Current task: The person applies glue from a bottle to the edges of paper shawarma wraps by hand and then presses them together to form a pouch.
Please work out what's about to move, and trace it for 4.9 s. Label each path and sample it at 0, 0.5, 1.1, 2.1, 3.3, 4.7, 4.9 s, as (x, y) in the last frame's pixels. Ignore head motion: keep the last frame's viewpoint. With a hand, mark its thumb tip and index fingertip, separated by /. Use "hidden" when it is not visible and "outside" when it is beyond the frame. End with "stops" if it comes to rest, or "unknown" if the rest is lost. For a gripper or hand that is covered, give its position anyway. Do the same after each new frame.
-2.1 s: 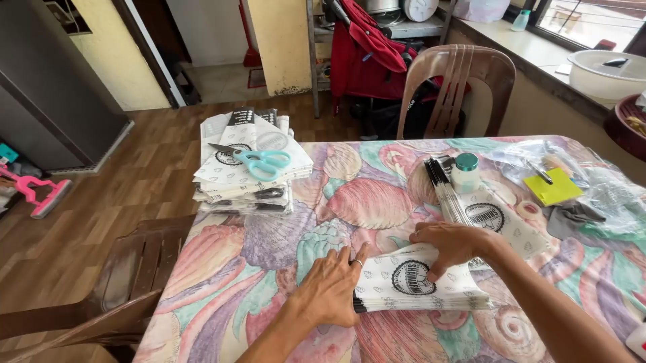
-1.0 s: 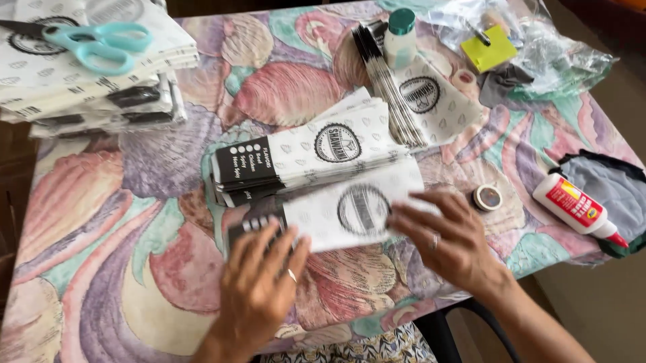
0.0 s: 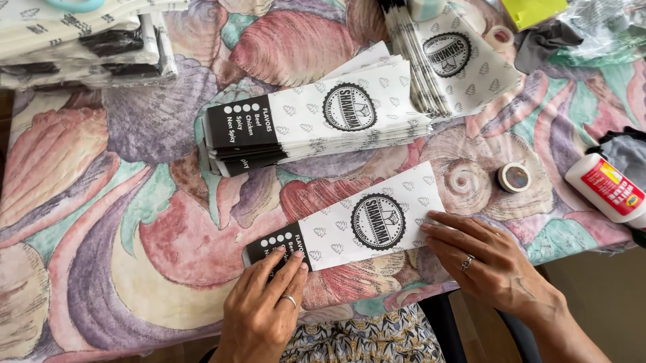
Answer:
white glue bottle with red tip: (610, 189) (610, 189) (610, 189) (610, 189) (629, 247) (489, 245) (529, 241)
left hand: (290, 280)/(299, 279) (293, 275)/(312, 263) (290, 283)/(317, 264) (316, 260)/(259, 220) (315, 279)/(315, 256) (299, 253)/(311, 239) (298, 248)/(306, 249)
right hand: (434, 254)/(424, 240) (435, 252)/(424, 239) (383, 246)/(373, 188) (399, 244)/(394, 171) (627, 256)/(638, 249) (483, 258)/(507, 234) (525, 246)/(553, 241)

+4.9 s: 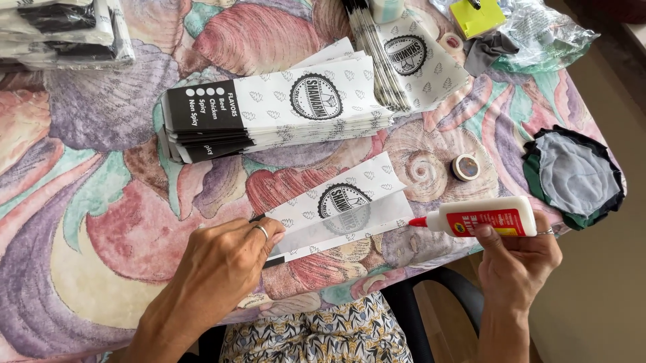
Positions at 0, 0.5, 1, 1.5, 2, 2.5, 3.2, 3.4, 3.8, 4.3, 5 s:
white glue bottle with red tip: (481, 219) (479, 216) (339, 243) (337, 278) (428, 258) (450, 244) (448, 251) (463, 251) (431, 274) (480, 231) (456, 197)
printed paper shawarma wrapper: (317, 216) (316, 215) (311, 210) (311, 222) (319, 215) (160, 221) (103, 228) stops
printed paper shawarma wrapper: (278, 102) (278, 102) (278, 102) (278, 102) (278, 102) (278, 102) (281, 97) (280, 126) (306, 219) stops
left hand: (267, 236)/(276, 236) (271, 232)/(274, 231) (281, 221)/(274, 220) (279, 274)/(286, 251) (287, 284)/(285, 254) (98, 297)/(75, 287) (239, 145)/(260, 111) (248, 176)/(257, 158) (276, 273)/(286, 252) (273, 270)/(284, 253) (274, 266)/(286, 255)
right hand: (478, 227)/(501, 222) (480, 223)/(505, 211) (349, 256)/(370, 228) (361, 254)/(344, 246) (438, 260)/(437, 220) (473, 231)/(455, 209) (470, 240)/(450, 214) (486, 244)/(462, 216) (446, 271)/(428, 248) (483, 227)/(487, 234) (392, 243)/(388, 234)

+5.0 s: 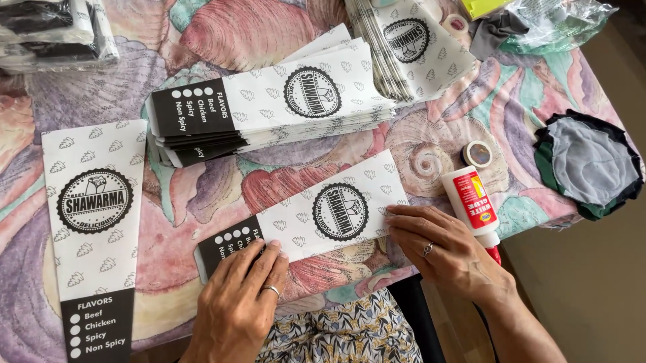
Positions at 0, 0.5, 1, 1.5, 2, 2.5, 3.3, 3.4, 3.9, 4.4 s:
white glue bottle with red tip: (471, 205) (471, 205) (471, 205) (471, 205) (471, 205) (468, 205) (465, 205) (469, 208) (455, 216) (470, 208)
printed paper shawarma wrapper: (308, 222) (309, 222) (312, 224) (325, 218) (310, 222) (308, 221) (303, 223) (304, 221) stops
left hand: (273, 270)/(285, 257) (275, 268)/(285, 260) (286, 261)/(267, 224) (331, 225)/(297, 200) (246, 264)/(209, 229) (241, 264)/(208, 230) (277, 278)/(277, 245) (260, 271)/(279, 245) (267, 239)/(261, 238) (262, 241)/(256, 238)
right hand: (395, 243)/(391, 234) (384, 238)/(384, 232) (383, 234)/(369, 155) (390, 237)/(366, 158) (402, 226)/(390, 141) (392, 201)/(408, 134) (475, 211)/(480, 180) (475, 212)/(466, 201) (452, 236)/(468, 208) (466, 221)/(488, 199)

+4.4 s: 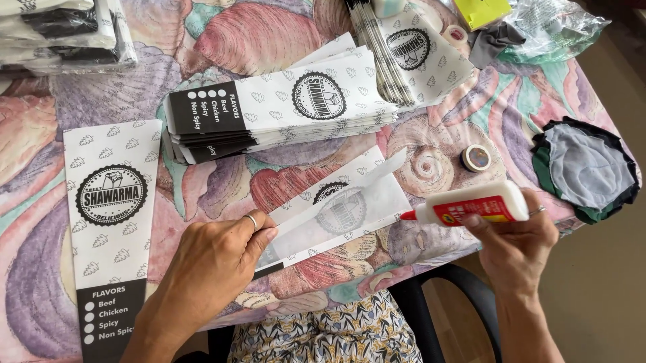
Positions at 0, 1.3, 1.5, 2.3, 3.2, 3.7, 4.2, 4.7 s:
white glue bottle with red tip: (472, 207) (338, 293) (430, 256) (468, 192) (468, 192) (468, 192) (503, 199) (469, 230)
printed paper shawarma wrapper: (315, 214) (315, 220) (317, 218) (127, 218) (124, 225) stops
printed paper shawarma wrapper: (281, 101) (281, 101) (281, 101) (281, 101) (326, 216) stops
left hand: (272, 235)/(266, 233) (288, 281)/(291, 257) (286, 286)/(287, 261) (103, 283)/(70, 270) (295, 274)/(290, 251) (279, 262)/(290, 247) (272, 262)/(285, 242) (270, 236)/(270, 229)
right hand: (468, 220)/(490, 199) (343, 291)/(328, 240) (439, 253)/(426, 223) (339, 123)/(327, 93) (369, 249)/(357, 229) (412, 244)/(405, 232) (496, 216)/(505, 193) (458, 251)/(477, 227)

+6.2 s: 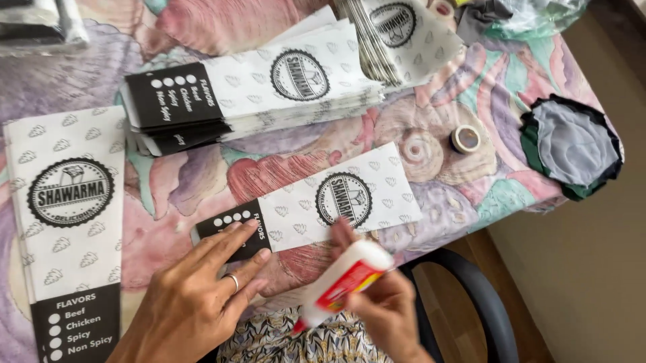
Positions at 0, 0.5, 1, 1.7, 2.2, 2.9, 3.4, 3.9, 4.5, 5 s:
white glue bottle with red tip: (343, 283) (476, 216) (469, 209) (487, 220) (447, 239) (488, 225) (353, 236) (330, 276) (478, 231) (479, 229)
printed paper shawarma wrapper: (312, 210) (308, 228) (75, 227) (62, 232) (62, 232) (62, 232) (62, 232) (62, 232) (62, 232) hidden
printed paper shawarma wrapper: (257, 85) (257, 85) (257, 85) (278, 140) (305, 213) (306, 208) (294, 210) (291, 219) (302, 231) (76, 219)
left hand: (259, 276)/(267, 252) (280, 298)/(263, 273) (52, 302)/(30, 287) (226, 204)/(234, 176) (249, 268)/(268, 242) (246, 235)/(245, 236) (259, 220)/(240, 234) (248, 249)/(269, 242) (287, 294)/(269, 267) (42, 280)/(29, 270)
right hand: (344, 297)/(347, 237) (486, 220)/(474, 192) (480, 209)/(466, 194) (504, 224)/(484, 184) (455, 243)/(437, 203) (475, 234)/(497, 225) (339, 256)/(355, 228) (328, 296)/(320, 246) (486, 234)/(474, 210) (487, 232)/(477, 203)

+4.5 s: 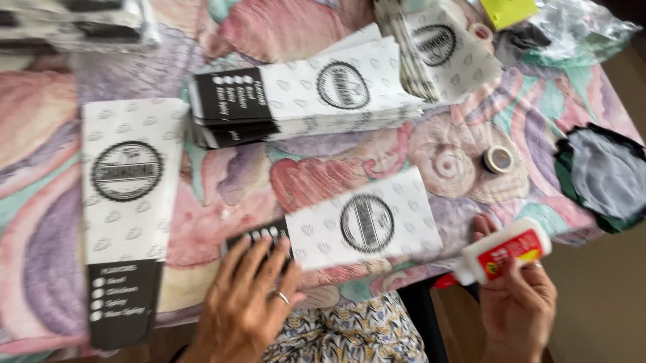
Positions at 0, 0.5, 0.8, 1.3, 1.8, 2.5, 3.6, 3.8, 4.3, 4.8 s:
white glue bottle with red tip: (503, 253) (505, 251) (501, 247) (535, 247) (551, 253) (490, 233) (432, 267) (496, 250) (503, 239) (501, 236)
printed paper shawarma wrapper: (333, 232) (135, 198) (144, 193) (144, 193) (144, 193) (144, 193) (144, 193) (144, 193) (144, 193) hidden
printed paper shawarma wrapper: (305, 89) (305, 89) (305, 89) (331, 186) (331, 215) (332, 208) (331, 212) (333, 215) (81, 190) (136, 187)
left hand: (309, 293)/(296, 264) (94, 250)/(86, 240) (221, 148)/(208, 134) (293, 240)/(302, 216) (285, 260)/(303, 242) (295, 223)/(291, 223) (289, 278)/(300, 242) (311, 304)/(300, 249) (69, 248)/(56, 239) (271, 128)/(277, 87)
right hand: (512, 257)/(499, 232) (514, 254)/(504, 225) (512, 253)/(500, 225) (562, 254)/(551, 226) (562, 261)/(577, 243) (486, 242)/(509, 238) (443, 273)/(436, 236) (518, 252)/(502, 228) (526, 240)/(504, 217) (526, 236)/(503, 213)

